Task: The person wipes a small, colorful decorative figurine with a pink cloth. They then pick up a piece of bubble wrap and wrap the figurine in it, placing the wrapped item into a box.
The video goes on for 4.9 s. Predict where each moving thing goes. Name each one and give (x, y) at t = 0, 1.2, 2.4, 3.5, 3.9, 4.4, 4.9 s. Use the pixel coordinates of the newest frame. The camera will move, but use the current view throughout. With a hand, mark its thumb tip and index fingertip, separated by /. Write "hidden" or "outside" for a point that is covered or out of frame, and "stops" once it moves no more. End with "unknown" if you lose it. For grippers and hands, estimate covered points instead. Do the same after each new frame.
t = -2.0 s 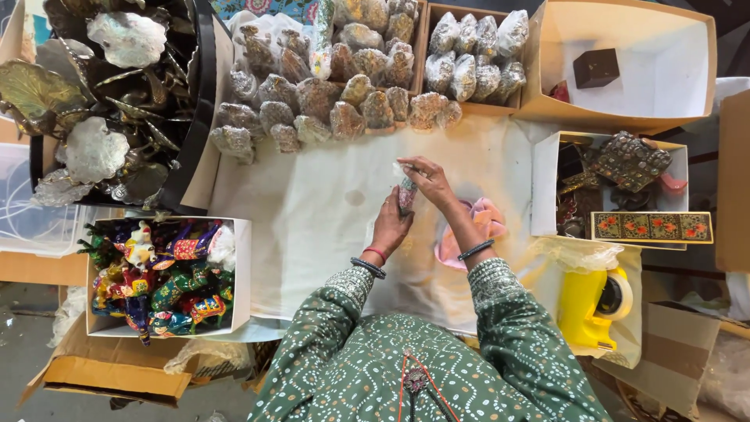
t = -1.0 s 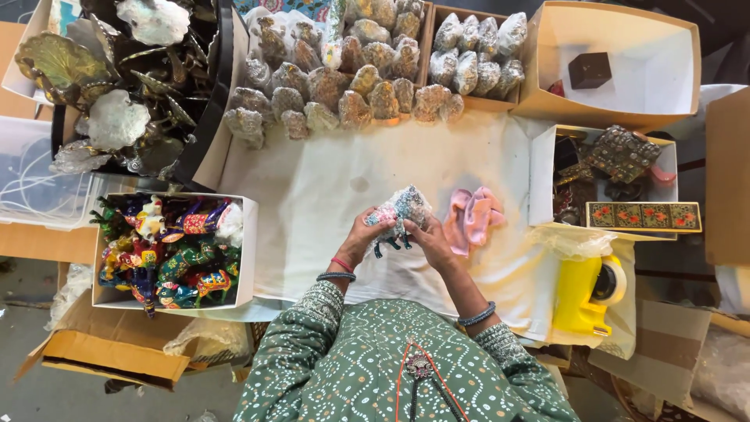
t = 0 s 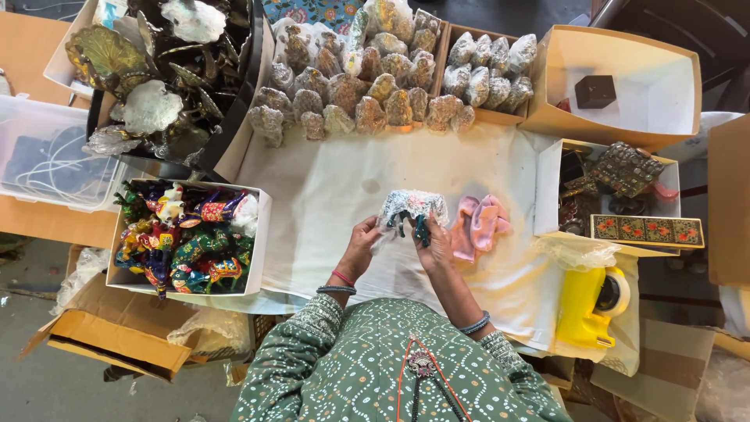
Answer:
teal painted horse figurine: (412, 218) (411, 218) (400, 222) (411, 230) (420, 230) (417, 232) (405, 233)
clear bubble wrap sheet: (412, 207) (411, 214) (405, 212) (415, 223) (422, 223) (419, 226) (410, 228)
left hand: (383, 224)/(394, 219) (385, 225)/(390, 220) (397, 240)/(397, 206) (401, 241)/(408, 226) (410, 241)/(417, 212) (408, 243)/(421, 225) (400, 239)/(407, 222)
right hand: (431, 214)/(425, 216) (418, 221)/(421, 217) (433, 223)/(428, 222) (418, 222)/(421, 223) (433, 231)/(430, 219) (435, 237)/(430, 228) (422, 234)/(421, 230)

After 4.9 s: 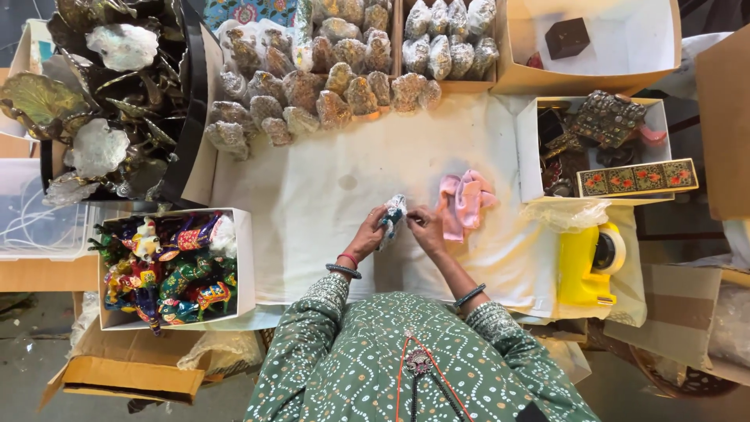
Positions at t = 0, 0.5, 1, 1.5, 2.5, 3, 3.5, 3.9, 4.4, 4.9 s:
teal painted horse figurine: (390, 218) (387, 215) (386, 216) (386, 217) (387, 216) (390, 218) (369, 221) (370, 222) (377, 212) (387, 208)
clear bubble wrap sheet: (394, 212) (390, 208) (388, 208) (388, 209) (388, 209) (391, 208) (371, 211) (372, 217) (377, 205) (390, 201)
left hand: (386, 225)/(391, 206) (380, 222)/(384, 207) (381, 222)/(386, 213) (383, 226)/(386, 213) (381, 225)/(386, 215) (379, 224)/(383, 213) (362, 231)/(364, 213) (359, 233)/(368, 211) (375, 229)/(379, 209) (380, 218)/(383, 204)
right hand: (407, 217)/(405, 213) (397, 215)/(399, 213) (391, 221)/(392, 205) (386, 214)/(394, 213) (400, 213)/(399, 204) (394, 228)/(395, 209) (380, 235)/(369, 215) (391, 216)/(389, 206) (381, 210)/(385, 203) (393, 202)/(397, 203)

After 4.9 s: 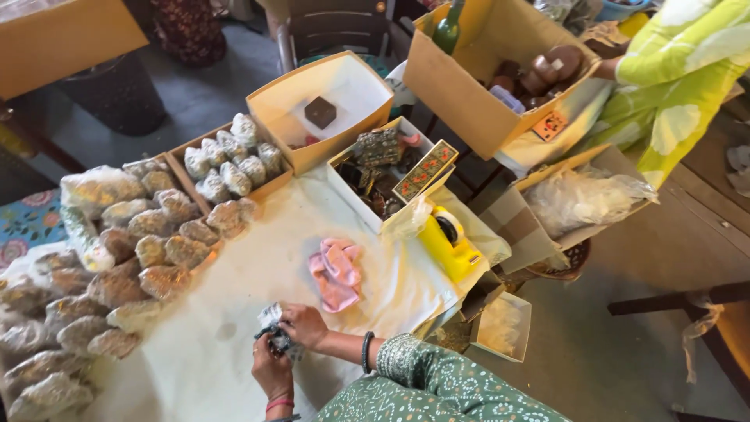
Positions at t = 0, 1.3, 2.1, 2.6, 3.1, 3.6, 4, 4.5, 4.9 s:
left hand: (277, 346)/(271, 332) (274, 348)/(269, 326) (271, 355)/(268, 330) (269, 357)/(267, 332) (273, 361)/(263, 339) (248, 365)/(240, 359) (261, 340)/(241, 340) (263, 341)/(262, 338) (274, 340)/(261, 339)
right hand: (279, 325)/(283, 322) (281, 329)/(269, 317) (275, 315)/(268, 314) (275, 332)/(266, 319) (271, 341)/(263, 317) (270, 339)/(263, 317) (269, 339)/(263, 316) (270, 340)/(253, 314) (272, 338)/(260, 330)

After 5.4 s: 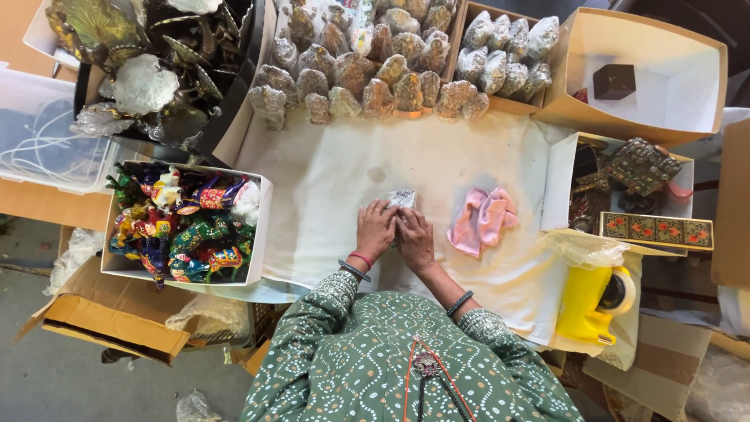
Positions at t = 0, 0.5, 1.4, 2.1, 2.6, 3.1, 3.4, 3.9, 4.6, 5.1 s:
left hand: (393, 217)/(392, 201) (402, 227)/(397, 206) (402, 228)/(400, 207) (403, 229)/(400, 209) (404, 228)/(401, 208) (404, 225)/(402, 211) (404, 227)/(401, 209) (397, 226)/(394, 206) (384, 207)/(393, 203) (395, 210)/(402, 197)
right hand: (395, 229)/(394, 211) (420, 212)/(420, 204) (416, 209)/(414, 199) (416, 220)/(415, 210) (418, 214)/(413, 199) (399, 200)/(394, 198) (406, 212)/(396, 200) (406, 217)/(415, 201) (412, 225)/(407, 212) (415, 234)/(419, 211)

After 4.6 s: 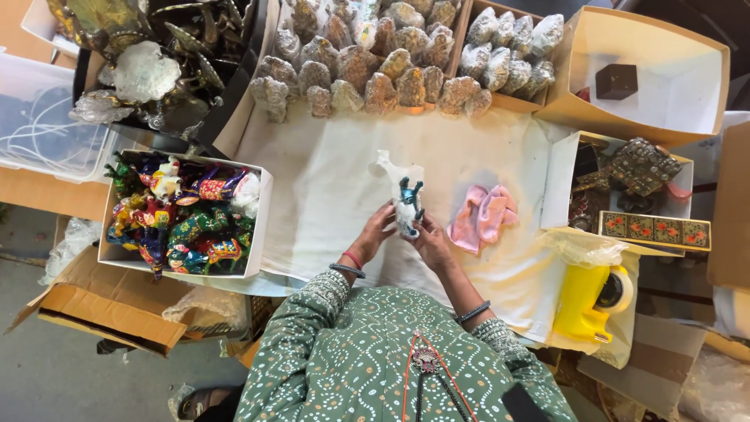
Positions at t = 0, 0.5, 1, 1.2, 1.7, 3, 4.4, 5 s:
teal painted horse figurine: (408, 206) (410, 208) (396, 206) (389, 204) (397, 214) (401, 221) (386, 213) (398, 213)
clear bubble wrap sheet: (400, 191) (401, 197) (389, 209) (391, 222) (401, 216) (389, 215) (388, 207) (411, 208)
left hand: (386, 205)/(395, 200) (397, 208)/(405, 195) (389, 213)/(387, 197) (378, 209)/(383, 195) (385, 219)/(401, 201) (369, 205)/(366, 186) (370, 205)/(371, 199) (380, 225)/(390, 201)
right hand: (414, 223)/(409, 210) (416, 232)/(421, 209) (429, 231)/(432, 224) (420, 262)/(421, 252) (429, 200)/(435, 196) (410, 227)/(421, 206) (412, 197)/(407, 183) (399, 218)/(399, 213)

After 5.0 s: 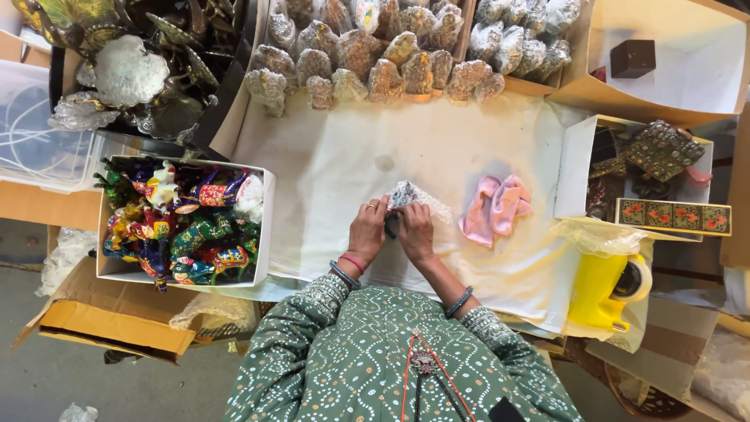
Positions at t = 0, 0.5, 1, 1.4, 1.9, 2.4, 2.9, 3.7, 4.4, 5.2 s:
teal painted horse figurine: (398, 209) (404, 211) (401, 208) (400, 205) (398, 206) (395, 208) (396, 209) (391, 215) (386, 215) (462, 227)
clear bubble wrap sheet: (411, 204) (410, 204) (403, 201) (402, 198) (398, 198) (395, 201) (397, 202) (405, 206) (384, 206) (399, 195)
left hand: (380, 222)/(390, 197) (381, 223)/(398, 204) (382, 224)/(398, 203) (387, 224)/(396, 199) (396, 231)/(397, 206) (386, 220)/(394, 207) (388, 218)/(380, 193) (358, 205)/(358, 197) (349, 222)/(346, 209) (351, 175)/(346, 172)
right hand: (399, 214)/(399, 210) (433, 202)/(441, 194) (403, 224)/(404, 215) (395, 233)/(394, 215) (409, 198)/(405, 179) (405, 205)/(400, 198) (401, 210)/(411, 192) (450, 193)/(448, 193) (393, 223)/(405, 190) (469, 218)/(466, 206)

